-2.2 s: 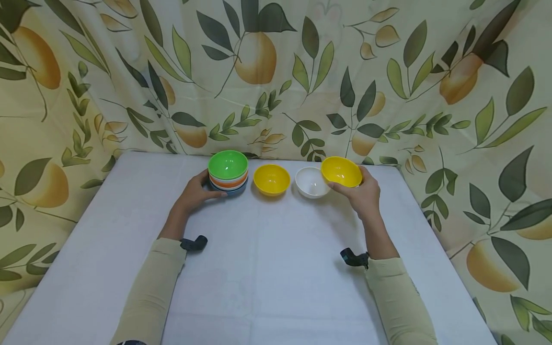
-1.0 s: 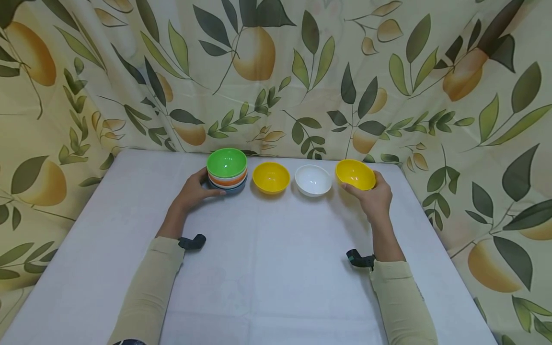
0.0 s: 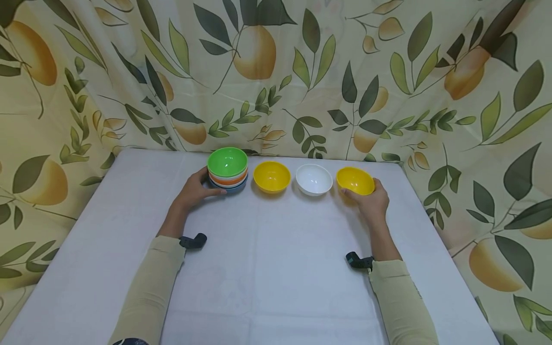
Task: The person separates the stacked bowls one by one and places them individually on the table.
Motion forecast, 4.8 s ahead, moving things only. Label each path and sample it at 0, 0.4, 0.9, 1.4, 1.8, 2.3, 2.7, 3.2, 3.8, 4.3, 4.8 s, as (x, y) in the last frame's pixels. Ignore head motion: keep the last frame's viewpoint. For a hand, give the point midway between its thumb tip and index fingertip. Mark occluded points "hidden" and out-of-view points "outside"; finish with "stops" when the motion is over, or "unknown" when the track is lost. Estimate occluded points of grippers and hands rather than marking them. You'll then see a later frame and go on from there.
right hand: (369, 183) (369, 185) (370, 186) (369, 185) (369, 186) (373, 181) (368, 172) (327, 164) (280, 163) (267, 160) (254, 157)

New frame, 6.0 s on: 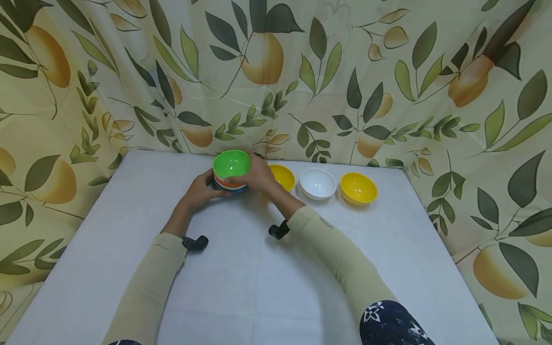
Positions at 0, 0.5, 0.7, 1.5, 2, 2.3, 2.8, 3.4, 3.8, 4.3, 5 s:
green plastic bowl: (232, 165) (232, 165) (232, 165) (231, 164) (233, 165) (233, 164) (233, 163) (235, 161) (237, 162) (243, 166) (249, 180)
right hand: (246, 165) (246, 165) (246, 166) (244, 167) (246, 165) (246, 164) (246, 162) (248, 160) (252, 161) (257, 166) (264, 181)

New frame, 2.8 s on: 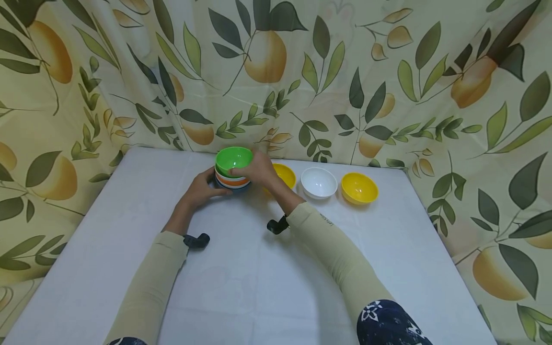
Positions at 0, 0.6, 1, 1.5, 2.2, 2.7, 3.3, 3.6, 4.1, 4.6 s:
green plastic bowl: (235, 162) (236, 160) (238, 160) (245, 165) (250, 179) (252, 190) (252, 199) (251, 204) (254, 209) (254, 212)
right hand: (247, 161) (249, 158) (253, 159) (259, 164) (265, 180) (266, 190) (267, 199) (264, 205) (266, 208) (268, 211)

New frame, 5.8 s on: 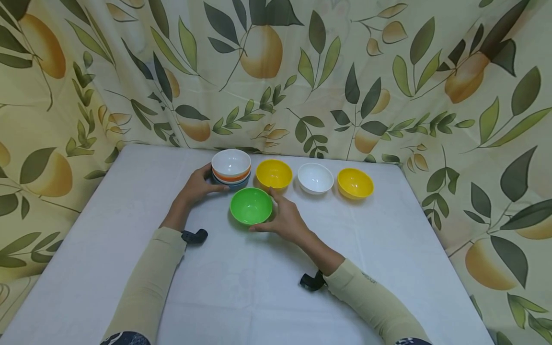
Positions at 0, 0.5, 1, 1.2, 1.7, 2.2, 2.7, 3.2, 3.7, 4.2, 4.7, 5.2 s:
white plastic bowl: (231, 162) (231, 162) (231, 162) (231, 162) (231, 162) (231, 162) (230, 162) (230, 162) (231, 158) (234, 157) (242, 160) (257, 170)
right hand: (269, 207) (264, 195) (256, 168) (256, 162) (250, 155) (249, 158) (245, 167) (244, 165) (244, 161) (246, 157) (255, 161) (269, 170)

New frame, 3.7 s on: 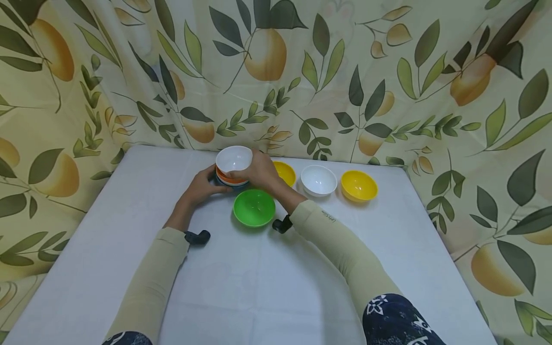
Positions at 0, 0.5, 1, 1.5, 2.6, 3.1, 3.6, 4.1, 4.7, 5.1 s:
white plastic bowl: (235, 160) (238, 159) (245, 162) (260, 172) (292, 193) (296, 203) (298, 208) (299, 211) stops
right hand: (248, 163) (250, 159) (258, 163) (272, 172) (303, 197) (306, 205) (309, 208) (309, 212) stops

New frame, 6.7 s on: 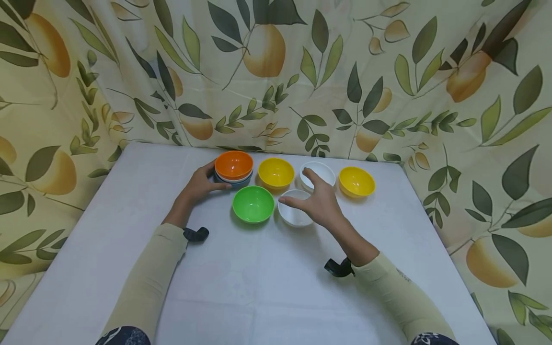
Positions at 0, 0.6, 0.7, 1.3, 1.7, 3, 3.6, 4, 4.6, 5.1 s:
orange plastic bowl: (234, 164) (234, 164) (234, 164) (234, 164) (234, 164) (232, 164) (233, 160) (237, 157) (244, 157) (265, 163)
right hand: (302, 182) (273, 166) (270, 163) (255, 158) (247, 167) (245, 169) (246, 164) (250, 160) (258, 160) (277, 166)

